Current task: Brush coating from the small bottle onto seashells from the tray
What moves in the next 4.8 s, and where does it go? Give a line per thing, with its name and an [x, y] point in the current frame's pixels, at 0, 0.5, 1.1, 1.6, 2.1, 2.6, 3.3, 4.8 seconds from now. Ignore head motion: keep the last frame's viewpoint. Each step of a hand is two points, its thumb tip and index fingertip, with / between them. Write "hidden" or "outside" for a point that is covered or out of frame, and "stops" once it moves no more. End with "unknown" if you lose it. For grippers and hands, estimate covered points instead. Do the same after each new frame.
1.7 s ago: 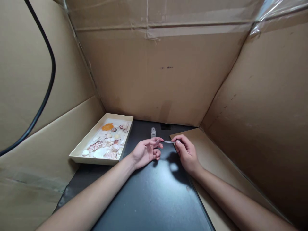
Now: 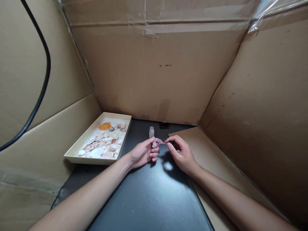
right hand: [168, 143]/[166, 144] [167, 145]/[165, 145] [165, 147]/[163, 147] [165, 147]/[163, 146] [167, 148]/[166, 143] [168, 147]/[166, 142] [168, 149]/[166, 144] [170, 150]/[168, 142]

